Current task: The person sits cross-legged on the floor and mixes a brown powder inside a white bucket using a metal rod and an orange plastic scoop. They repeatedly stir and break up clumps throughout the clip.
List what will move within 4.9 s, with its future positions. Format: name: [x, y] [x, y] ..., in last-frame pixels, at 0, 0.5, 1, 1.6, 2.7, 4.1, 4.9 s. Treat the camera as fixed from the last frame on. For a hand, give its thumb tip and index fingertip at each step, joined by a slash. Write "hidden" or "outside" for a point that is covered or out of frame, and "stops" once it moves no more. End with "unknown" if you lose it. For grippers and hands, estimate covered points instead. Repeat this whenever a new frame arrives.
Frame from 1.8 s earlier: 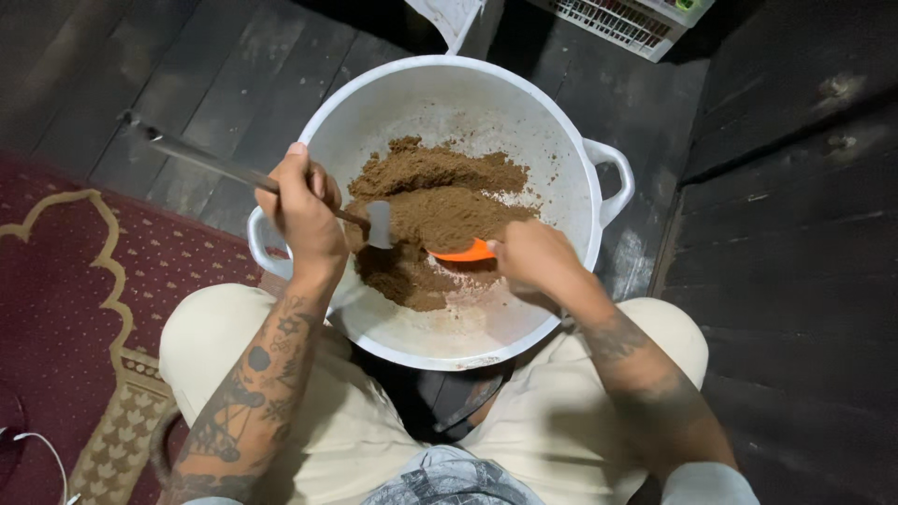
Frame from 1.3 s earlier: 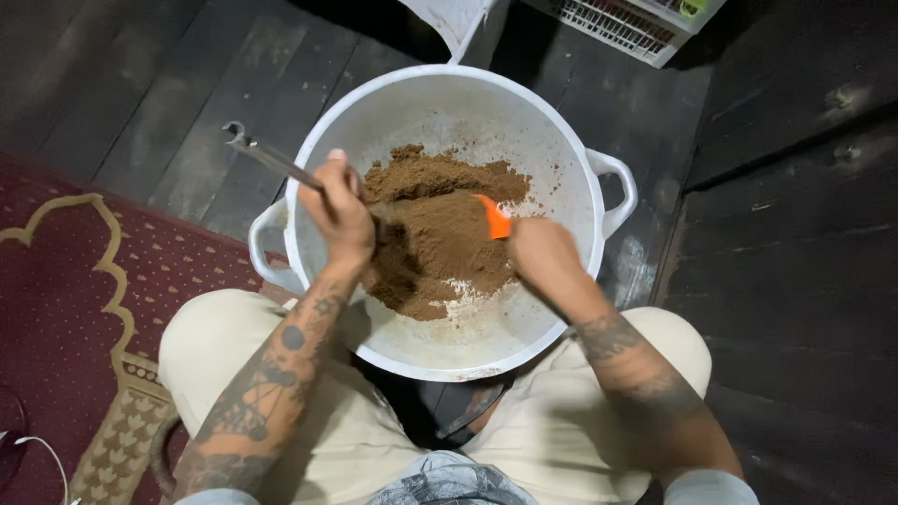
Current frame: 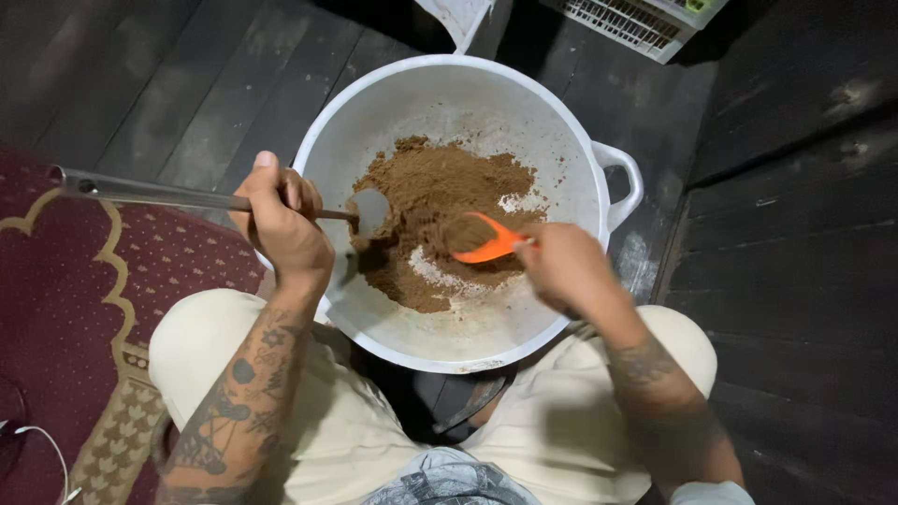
long-handled metal spatula: [224, 202] [315, 167] [275, 186] [256, 189] [300, 190] [298, 197] [313, 204]
orange plastic scoop: [495, 243] [481, 215] [553, 252] [504, 239] [530, 275] [492, 195] [504, 183]
left hand: [266, 159]/[292, 213] [349, 144]/[369, 181] [322, 160]/[335, 210] [299, 150]/[318, 201] [335, 168]/[349, 209] [349, 155]/[366, 205] [363, 176]/[360, 233]
right hand: [517, 255]/[513, 248] [494, 235]/[488, 233] [582, 260]/[593, 269] [529, 251]/[527, 248] [564, 279]/[567, 283] [522, 225]/[510, 215] [534, 206]/[523, 187]

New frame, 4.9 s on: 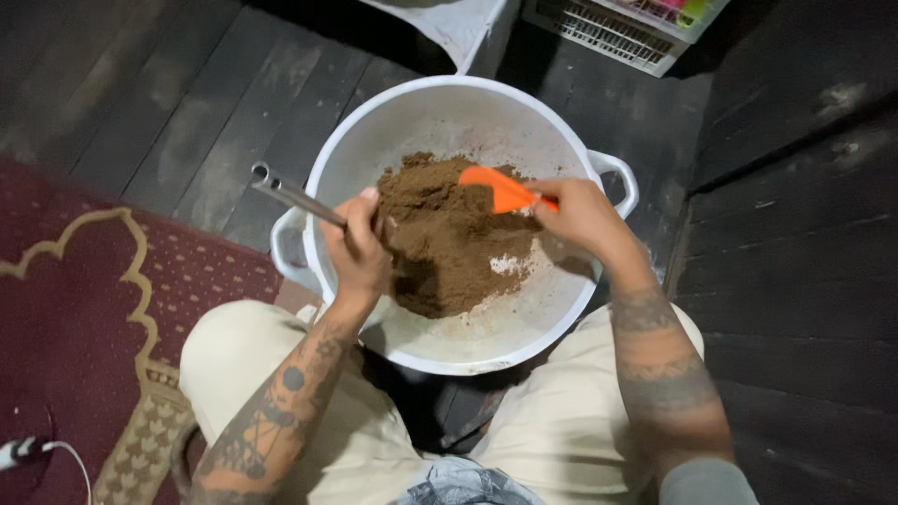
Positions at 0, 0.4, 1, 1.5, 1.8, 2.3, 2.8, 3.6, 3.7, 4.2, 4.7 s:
long-handled metal spatula: [327, 215] [339, 220] [276, 197] [322, 191] [300, 193] [328, 187] [334, 176] [339, 199] [348, 198] [283, 200] [347, 187]
orange plastic scoop: [505, 192] [461, 176] [551, 189] [489, 215] [558, 217] [507, 243] [509, 190] [516, 257] [502, 254] [536, 198] [488, 215]
left hand: [373, 188]/[371, 241] [379, 197]/[375, 244] [318, 171]/[341, 214] [366, 170]/[373, 215] [340, 170]/[346, 216] [365, 166]/[378, 200] [358, 153]/[371, 187] [371, 185]/[379, 216] [380, 182]/[388, 213] [330, 166]/[344, 212] [379, 162]/[390, 203]
right hand: [534, 212]/[524, 196] [495, 193]/[486, 182] [571, 210]/[575, 202] [511, 229]/[498, 218] [583, 248]/[585, 243] [522, 263]/[518, 262] [532, 224]/[526, 213] [532, 267]/[542, 268] [514, 259]/[523, 262] [559, 229]/[553, 213] [513, 237]/[498, 221]

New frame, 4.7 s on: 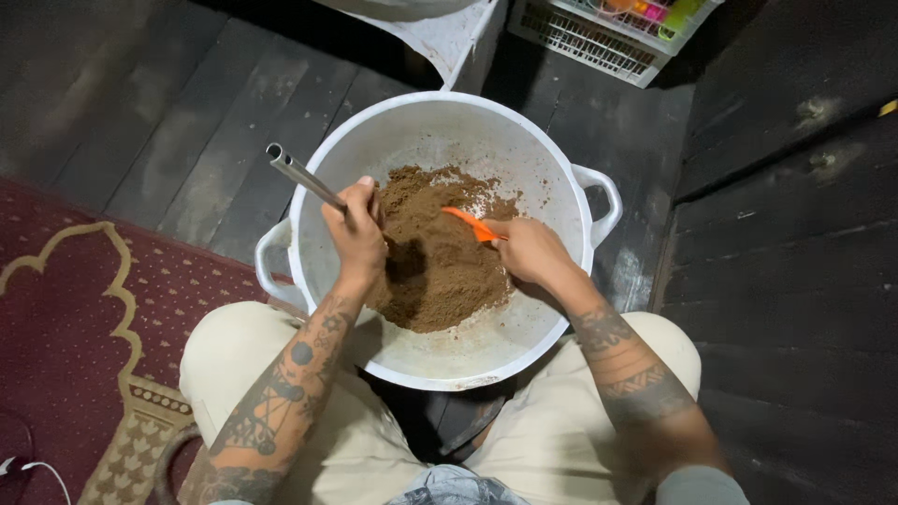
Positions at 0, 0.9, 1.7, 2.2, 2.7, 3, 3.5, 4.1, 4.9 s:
long-handled metal spatula: [333, 201] [323, 210] [329, 197] [298, 218] [298, 213] [256, 213] [334, 205] [308, 218] [294, 197]
orange plastic scoop: [476, 226] [482, 275] [469, 221] [526, 285] [484, 259] [532, 217] [475, 224] [508, 299] [524, 205]
left hand: [365, 176]/[376, 216] [356, 189]/[367, 220] [360, 174]/[367, 214] [333, 199]/[341, 237] [335, 187]/[349, 226] [295, 179]/[311, 222] [363, 179]/[374, 218] [337, 198]/[344, 231] [316, 165]/[339, 206]
right hand: [501, 247]/[487, 232] [500, 277]/[508, 285] [493, 243]/[481, 229] [559, 295]/[562, 293] [503, 262]/[499, 265] [558, 238]/[552, 227] [507, 246]/[492, 234] [538, 301]/[540, 299] [548, 235]/[542, 229]

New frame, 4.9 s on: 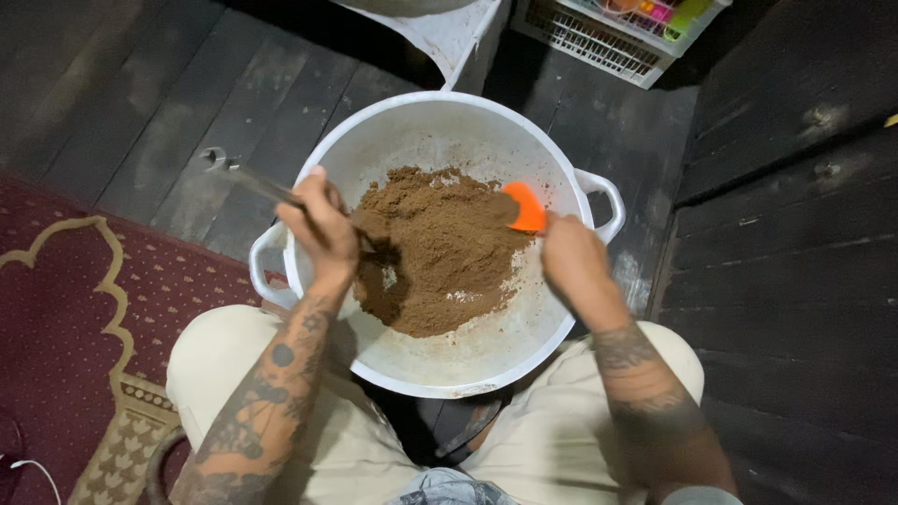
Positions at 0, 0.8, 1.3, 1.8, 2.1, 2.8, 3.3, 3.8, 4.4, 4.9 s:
long-handled metal spatula: [292, 201] [293, 219] [283, 217] [330, 197] [302, 214] [297, 218] [292, 196] [294, 223] [300, 219] [300, 197]
orange plastic scoop: [526, 210] [516, 299] [487, 260] [484, 222] [512, 210] [472, 271] [508, 219] [531, 222] [463, 273] [508, 218]
left hand: [316, 168]/[338, 210] [327, 203]/[342, 240] [326, 186]/[344, 234] [358, 169]/[372, 209] [344, 180]/[357, 229] [333, 191]/[347, 226] [324, 172]/[342, 211] [340, 191]/[351, 245] [333, 197]/[343, 235] [325, 173]/[342, 213]
right hand: [550, 241]/[544, 234] [553, 316]/[553, 310] [511, 272]/[507, 275] [504, 244]/[498, 242] [547, 258]/[539, 241] [496, 285]/[495, 287] [530, 249]/[529, 238] [559, 257]/[555, 251] [484, 282]/[482, 285] [530, 247]/[524, 238]

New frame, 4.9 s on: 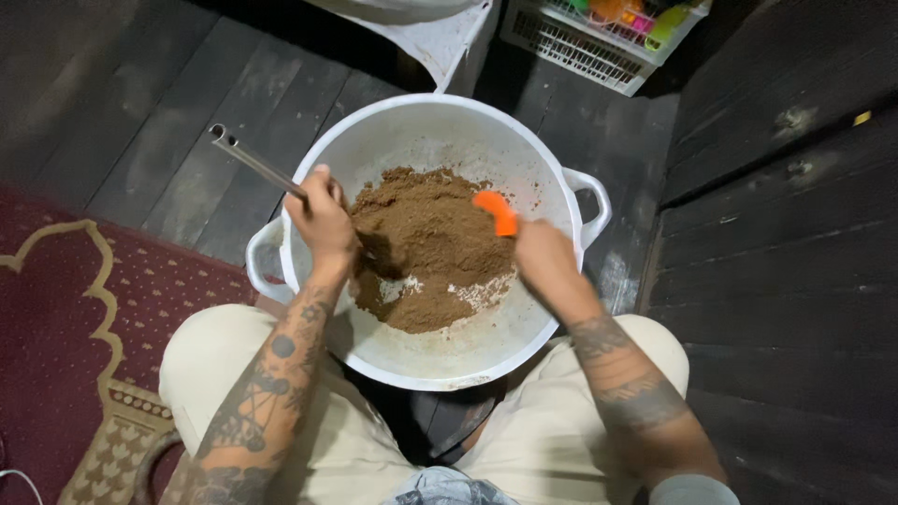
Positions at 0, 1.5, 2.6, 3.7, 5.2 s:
long-handled metal spatula: [296, 191] [257, 214] [297, 191] [341, 209] [288, 209]
orange plastic scoop: [500, 215] [535, 224] [485, 205] [475, 252] [526, 232]
left hand: [321, 168]/[337, 207] [300, 181]/[310, 228] [327, 172]/[343, 209] [369, 187]/[369, 232] [316, 184]/[324, 233]
right hand: [521, 242]/[515, 234] [564, 241]/[556, 234] [497, 242]/[493, 225] [486, 262]/[478, 258] [547, 245]/[550, 245]

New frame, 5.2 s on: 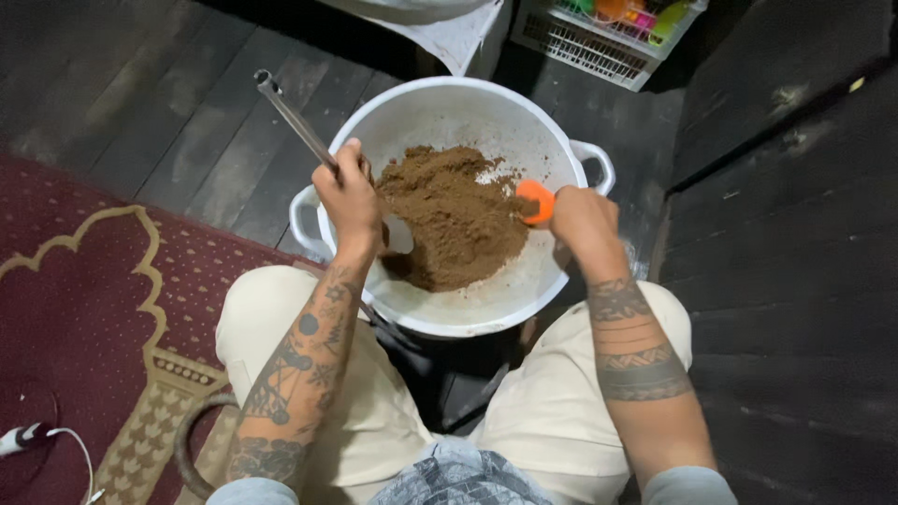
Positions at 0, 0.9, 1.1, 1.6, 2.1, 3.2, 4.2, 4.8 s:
long-handled metal spatula: [330, 163] [360, 169] [343, 170] [335, 174] [357, 171] [336, 169] [306, 171] [325, 180]
orange plastic scoop: [537, 203] [473, 178] [461, 195] [524, 212] [482, 196] [536, 221] [542, 207] [497, 193]
left hand: [353, 143]/[360, 185] [390, 154]/[392, 190] [376, 153]/[380, 186] [363, 151]/[371, 188] [392, 148]/[397, 188] [367, 157]/[371, 190] [337, 151]/[353, 189] [360, 152]/[372, 192]
right hand: [557, 213]/[560, 216] [498, 194]/[484, 185] [499, 195]/[475, 187] [543, 236]/[545, 240] [508, 210]/[497, 202] [559, 230]/[568, 241] [566, 226]/[566, 227] [526, 216]/[519, 209]

